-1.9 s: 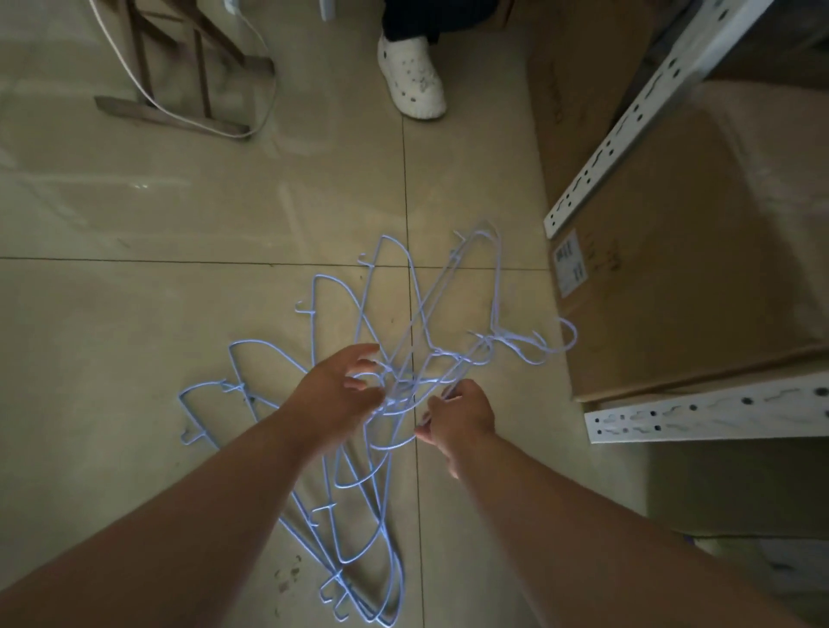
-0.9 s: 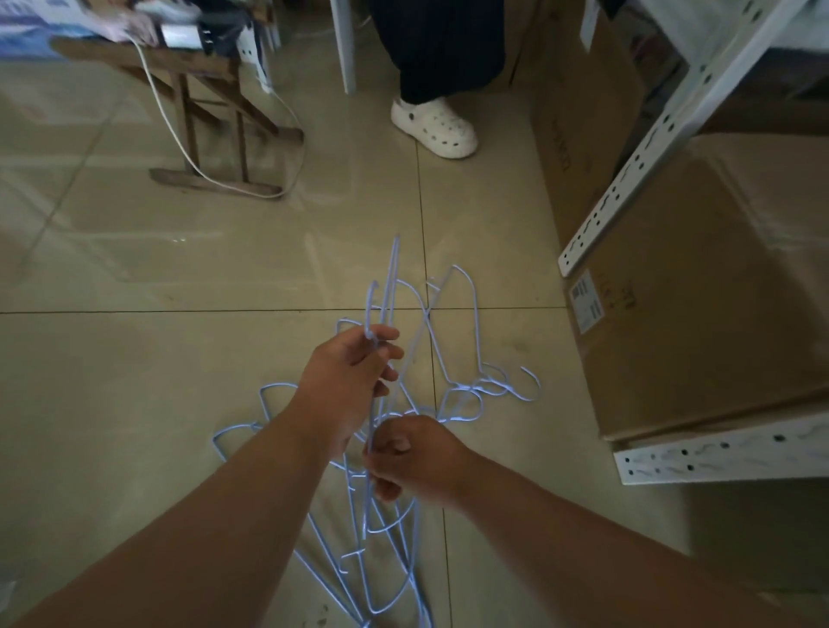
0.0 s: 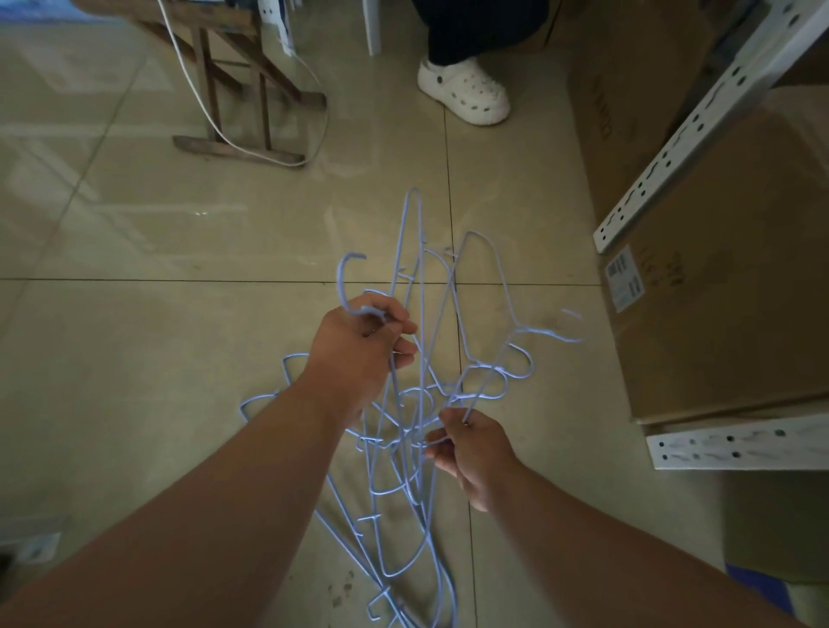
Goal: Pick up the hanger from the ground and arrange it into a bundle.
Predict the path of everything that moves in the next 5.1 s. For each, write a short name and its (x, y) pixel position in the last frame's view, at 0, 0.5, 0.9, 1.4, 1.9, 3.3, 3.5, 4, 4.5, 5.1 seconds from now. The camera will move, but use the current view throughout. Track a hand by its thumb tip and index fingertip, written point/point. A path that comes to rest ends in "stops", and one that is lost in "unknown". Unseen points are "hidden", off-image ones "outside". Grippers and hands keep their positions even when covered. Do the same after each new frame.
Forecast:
bundle of blue hangers: (405, 337) (385, 329) (375, 367) (373, 348) (396, 376) (348, 400) (360, 388) (360, 390) (371, 405) (350, 412)
blue wire hanger: (477, 330) (482, 333) (452, 338) (390, 361) hidden hidden hidden hidden hidden hidden
blue wire hanger: (431, 347) (431, 347) (431, 347) (431, 347) (431, 347) (412, 347) (397, 361) (375, 396) hidden hidden
blue wire hanger: (392, 390) (392, 390) (392, 390) (392, 390) (392, 390) (392, 390) (392, 390) (392, 390) (392, 390) (404, 414)
left hand: (392, 330)/(404, 320) (368, 314)/(383, 306) (377, 317)/(395, 301) (398, 296)/(373, 254) (406, 324)/(406, 306) (351, 356)/(353, 326) (374, 347)/(368, 315) (367, 339)/(361, 309) (376, 348)/(376, 324) (356, 359)/(352, 340)
right hand: (444, 414)/(438, 421) (436, 427)/(432, 436) (433, 419)/(431, 432) (404, 450)/(404, 466) (393, 395)/(391, 407) (433, 385)/(437, 404) (407, 388)/(413, 406) (374, 418)/(377, 428) (359, 405)/(356, 415) (428, 434)/(438, 443)

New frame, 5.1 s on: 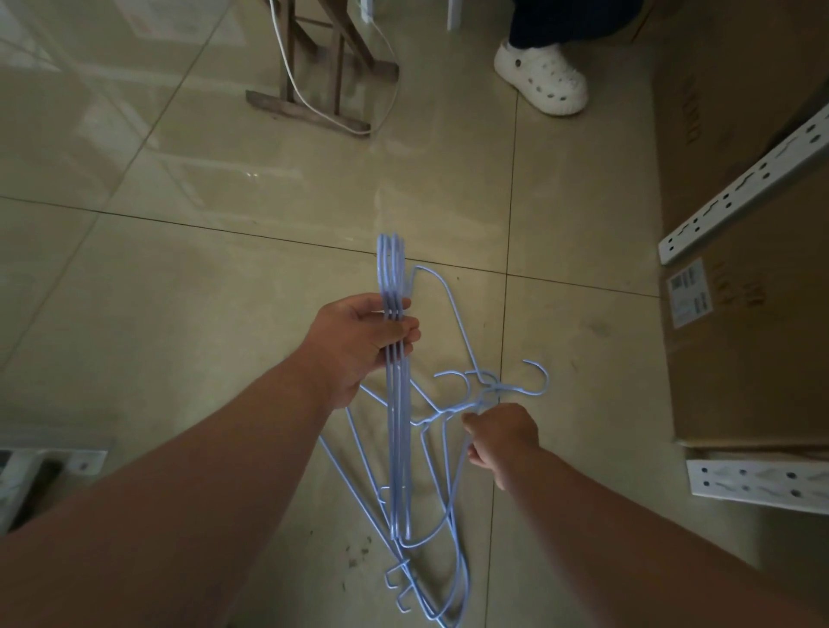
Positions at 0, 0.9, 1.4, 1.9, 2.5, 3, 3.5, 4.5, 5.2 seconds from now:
bundle of blue hangers: (398, 382) (416, 365) (426, 372) (431, 376) (425, 388) (424, 391) (402, 389) (405, 363) (402, 351)
blue wire hanger: (443, 395) (456, 372) (455, 380) (458, 385) hidden hidden hidden hidden hidden
blue wire hanger: (392, 464) (392, 464) (392, 464) (392, 464) (392, 464) (392, 464) (392, 464) (458, 375) (479, 387)
left hand: (411, 330)/(408, 312) (431, 313)/(430, 295) (435, 310)/(433, 294) (432, 315)/(433, 298) (438, 329)/(435, 305) (434, 331)/(430, 309) (406, 329)/(407, 314) (425, 306)/(426, 285) (425, 288)/(429, 264)
right hand: (462, 419)/(470, 429) (439, 360)/(438, 361) (435, 356)/(430, 350) (440, 363)/(433, 351) (427, 375)/(426, 367) (407, 387)/(402, 392) (456, 379)/(452, 401) (479, 354)/(477, 367) (483, 339)/(476, 343)

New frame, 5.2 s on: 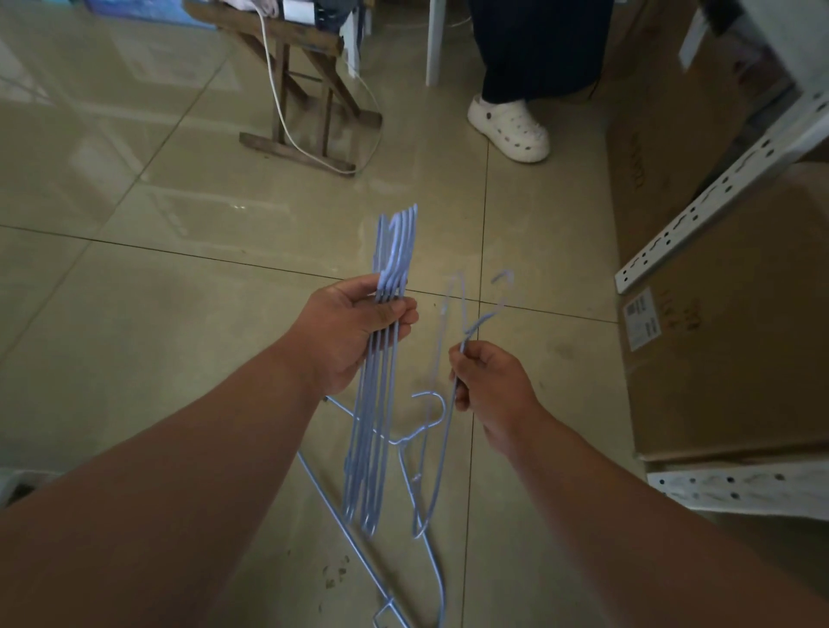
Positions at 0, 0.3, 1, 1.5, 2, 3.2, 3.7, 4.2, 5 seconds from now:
bundle of blue hangers: (380, 366) (387, 390) (402, 399) (400, 398) (403, 400) (373, 393) (385, 390) (389, 392) (406, 382)
blue wire hanger: (447, 395) (442, 379) (421, 398) hidden hidden hidden hidden hidden hidden
blue wire hanger: (363, 479) (363, 479) (363, 479) (363, 479) (363, 479) (439, 379) (407, 389) hidden hidden
left hand: (401, 309)/(405, 289) (415, 331)/(415, 312) (404, 329)/(410, 327) (410, 345)/(408, 331) (401, 344)/(400, 326) (379, 332)/(375, 322) (399, 337)/(393, 320) (394, 322)/(393, 311) (418, 318)/(423, 297)
right hand: (454, 357)/(448, 360) (432, 343)/(429, 341) (411, 358)/(410, 344) (398, 371)/(412, 364) (392, 383)/(385, 382) (437, 376)/(438, 383) (396, 372)/(394, 375) (383, 380)/(372, 386) (379, 395)/(364, 402)

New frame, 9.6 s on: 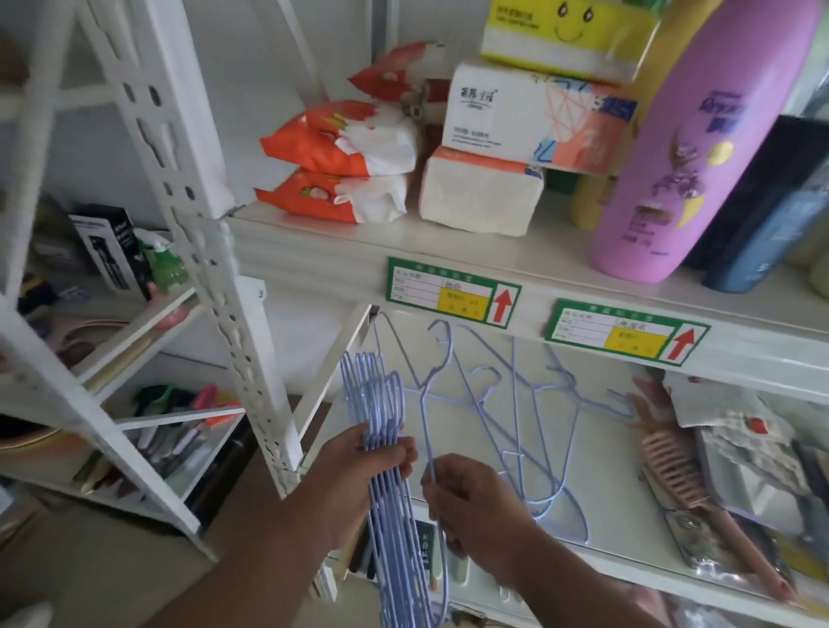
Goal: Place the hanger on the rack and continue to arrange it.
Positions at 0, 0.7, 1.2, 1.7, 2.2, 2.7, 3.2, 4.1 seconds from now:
blue wire hanger: (420, 453) (403, 491) hidden hidden hidden hidden hidden hidden
blue wire hanger: (544, 417) (544, 417) (544, 417) (544, 417) (548, 416) (524, 405) (455, 448) hidden
left hand: (400, 455)/(405, 431) (389, 445)/(395, 436) (402, 443)/(409, 444) (411, 455)/(424, 444) (404, 467)/(403, 437) (389, 449)/(397, 431) (421, 448)/(415, 426) (398, 444)/(410, 432)
right hand: (431, 491)/(428, 501) (399, 548)/(394, 529) (391, 551)/(378, 547) (429, 488)/(429, 506) (565, 436)/(566, 457) (549, 415)/(545, 426) (473, 462)/(469, 474) (409, 519)/(406, 524)

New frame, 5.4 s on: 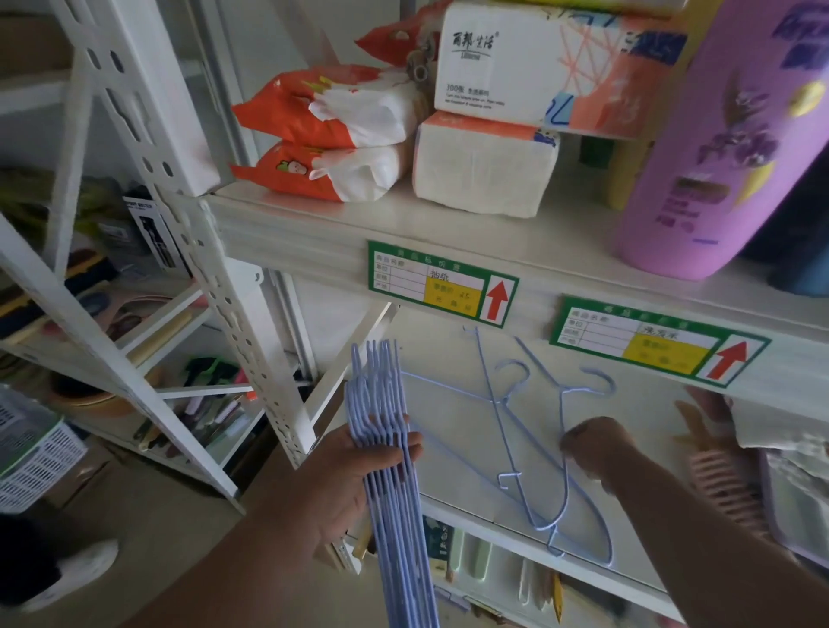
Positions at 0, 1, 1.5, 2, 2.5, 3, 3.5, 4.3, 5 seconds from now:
blue wire hanger: (531, 421) (458, 441) hidden hidden hidden hidden hidden hidden hidden
blue wire hanger: (482, 443) (482, 443) (482, 443) (482, 443) (482, 443) (528, 441) (431, 496) (420, 487) hidden
left hand: (398, 458)/(406, 427) (408, 454)/(417, 428) (408, 449)/(415, 430) (407, 445)/(415, 433) (399, 446)/(400, 429) (400, 439)/(400, 424) (411, 432)/(417, 422) (404, 421)/(413, 422) (411, 432)/(423, 420)
right hand: (568, 448)/(568, 449) (470, 461)/(464, 466) (426, 545)/(422, 538) (406, 523)/(401, 520) (544, 476)/(561, 462) (568, 480)/(570, 489) (463, 517)/(465, 518) (428, 518)/(416, 512) (385, 518)/(406, 468)

